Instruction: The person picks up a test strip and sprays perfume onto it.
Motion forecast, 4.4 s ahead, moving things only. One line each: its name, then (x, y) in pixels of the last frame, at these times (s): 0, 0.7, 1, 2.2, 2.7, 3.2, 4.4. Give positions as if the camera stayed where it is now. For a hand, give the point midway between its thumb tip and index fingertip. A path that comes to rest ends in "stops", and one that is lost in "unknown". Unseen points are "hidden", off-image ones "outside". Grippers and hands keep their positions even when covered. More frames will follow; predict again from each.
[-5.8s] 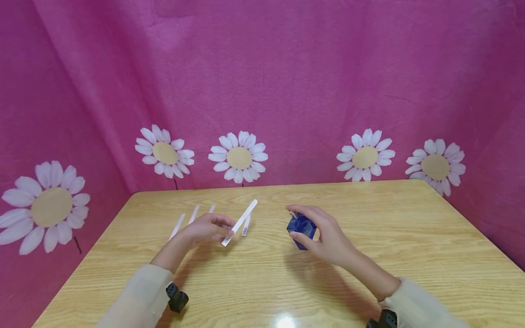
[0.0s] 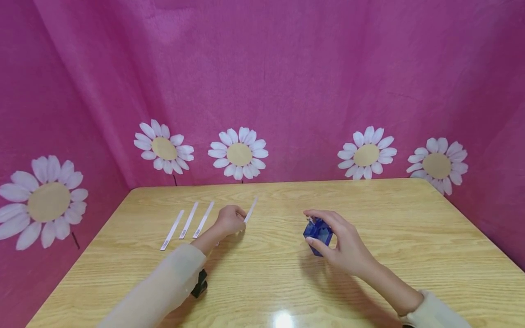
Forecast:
white paper test strip: (249, 213) (261, 221) (264, 226) (260, 218) (259, 217) (259, 215) (240, 217)
blue glass perfume bottle: (318, 236) (319, 235) (317, 235) (310, 226) (310, 229) (310, 229) (329, 225)
left hand: (248, 220) (257, 227) (259, 231) (256, 226) (254, 225) (254, 223) (240, 221)
right hand: (308, 223) (309, 222) (307, 222) (299, 214) (298, 217) (300, 218) (323, 211)

